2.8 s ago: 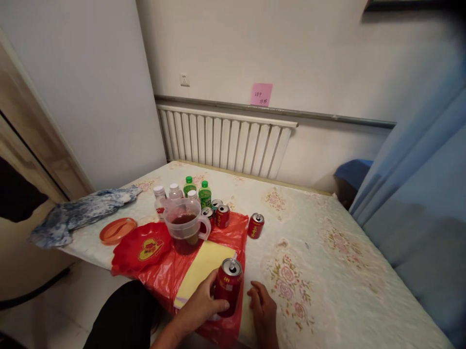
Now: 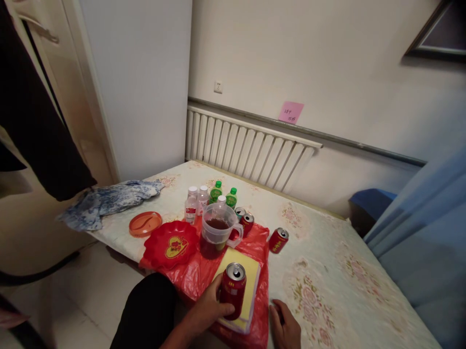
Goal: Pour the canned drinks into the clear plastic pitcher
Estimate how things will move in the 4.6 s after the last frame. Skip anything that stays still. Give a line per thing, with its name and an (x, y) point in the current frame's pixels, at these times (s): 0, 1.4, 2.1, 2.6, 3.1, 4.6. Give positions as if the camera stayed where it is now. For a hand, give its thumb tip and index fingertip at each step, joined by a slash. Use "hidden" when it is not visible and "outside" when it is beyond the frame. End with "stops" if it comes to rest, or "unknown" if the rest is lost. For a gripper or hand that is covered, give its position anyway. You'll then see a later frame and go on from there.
red drink can: (232, 289) (231, 290) (220, 291) (210, 294) (207, 296) (234, 288)
clear plastic pitcher: (218, 231) (218, 231) (217, 231) (212, 231) (231, 225) (293, 319)
left hand: (233, 312)/(235, 275) (230, 313)/(234, 274) (220, 313)/(224, 275) (206, 319)/(214, 277) (205, 320)/(212, 279) (232, 314)/(232, 271)
right hand: (271, 306)/(271, 304) (274, 304)/(273, 302) (242, 225)/(237, 232) (228, 223)/(231, 235) (255, 213)/(257, 229) (317, 294)/(340, 317)

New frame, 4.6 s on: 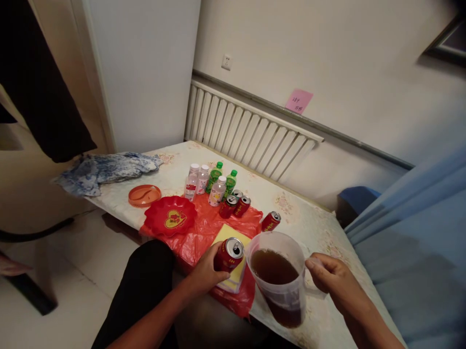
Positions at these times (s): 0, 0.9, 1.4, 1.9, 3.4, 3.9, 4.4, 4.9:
right hand: (304, 259)/(320, 277) (297, 259)/(318, 276) (294, 259)/(316, 275) stops

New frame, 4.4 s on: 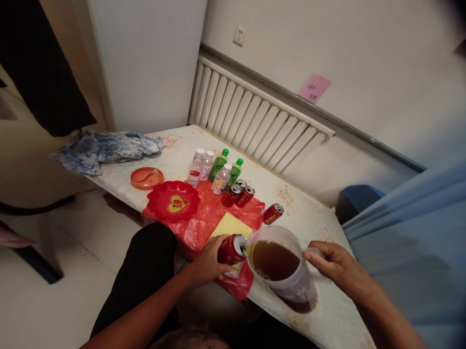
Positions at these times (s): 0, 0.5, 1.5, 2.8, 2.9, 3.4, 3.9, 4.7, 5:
red drink can: (232, 249) (232, 250) (232, 250) (230, 249) (230, 248) (217, 242) (208, 240) (214, 234) (229, 236)
clear plastic pitcher: (281, 268) (280, 268) (280, 267) (275, 265) (274, 263) (256, 228) (226, 195) (219, 192) (219, 192)
left hand: (227, 268)/(233, 236) (226, 268)/(233, 236) (228, 268)/(233, 237) (224, 269)/(231, 236) (223, 267)/(230, 235) (212, 261)/(216, 230) (203, 258)/(207, 227) (213, 250)/(215, 222) (229, 253)/(229, 225)
right hand: (300, 251)/(322, 266) (300, 251)/(319, 267) (299, 252)/(318, 269) (297, 252)/(315, 266) (297, 250)/(313, 265) (284, 214)/(290, 230) (248, 191)/(249, 202) (247, 213)/(245, 213) (234, 249)/(236, 227)

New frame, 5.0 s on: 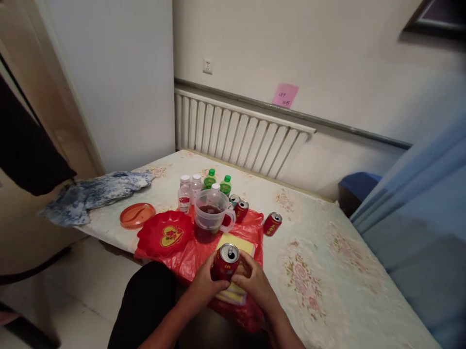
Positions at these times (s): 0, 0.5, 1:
red drink can: (225, 264) (254, 269) (287, 253)
left hand: (228, 284)/(225, 250) (254, 290)/(253, 254) (226, 255)/(226, 255)
right hand: (230, 278)/(231, 251) (255, 283)/(255, 259) (286, 257)/(288, 249)

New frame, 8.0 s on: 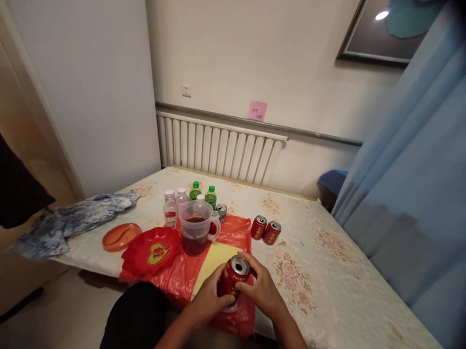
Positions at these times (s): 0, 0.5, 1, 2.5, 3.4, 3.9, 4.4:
clear plastic pitcher: (196, 227) (196, 227) (196, 227) (196, 229) (237, 243) (256, 280) (259, 289)
red drink can: (233, 278) (228, 282) (222, 286) (186, 281) (193, 277) (204, 280) (208, 283)
left hand: (231, 299)/(231, 263) (229, 304)/(227, 267) (222, 313)/(224, 268) (180, 300)/(187, 265) (192, 298)/(191, 263) (203, 304)/(201, 264) (206, 307)/(205, 267)
right hand: (241, 285)/(238, 253) (236, 293)/(237, 256) (227, 296)/(229, 259) (213, 214)/(213, 228) (255, 216)/(263, 235) (273, 245)/(291, 264) (270, 259)/(293, 273)

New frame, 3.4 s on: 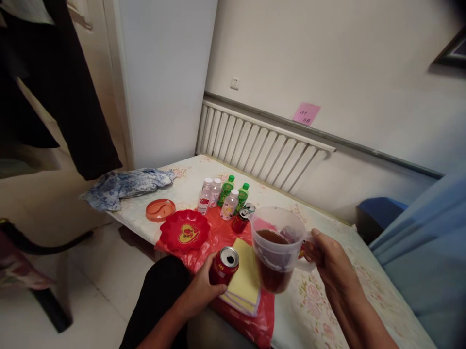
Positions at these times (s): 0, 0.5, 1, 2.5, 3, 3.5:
clear plastic pitcher: (277, 249) (299, 298) (304, 310) stops
red drink can: (224, 267) (237, 274) (241, 279) (243, 284) stops
left hand: (223, 287)/(223, 253) (235, 297)/(235, 258) (239, 303)/(240, 262) (242, 308)/(243, 267) stops
right hand: (310, 229)/(316, 252) (332, 268)/(352, 296) (330, 283)/(356, 308) (325, 280)/(352, 299) (323, 277)/(350, 298) (323, 280)/(349, 299)

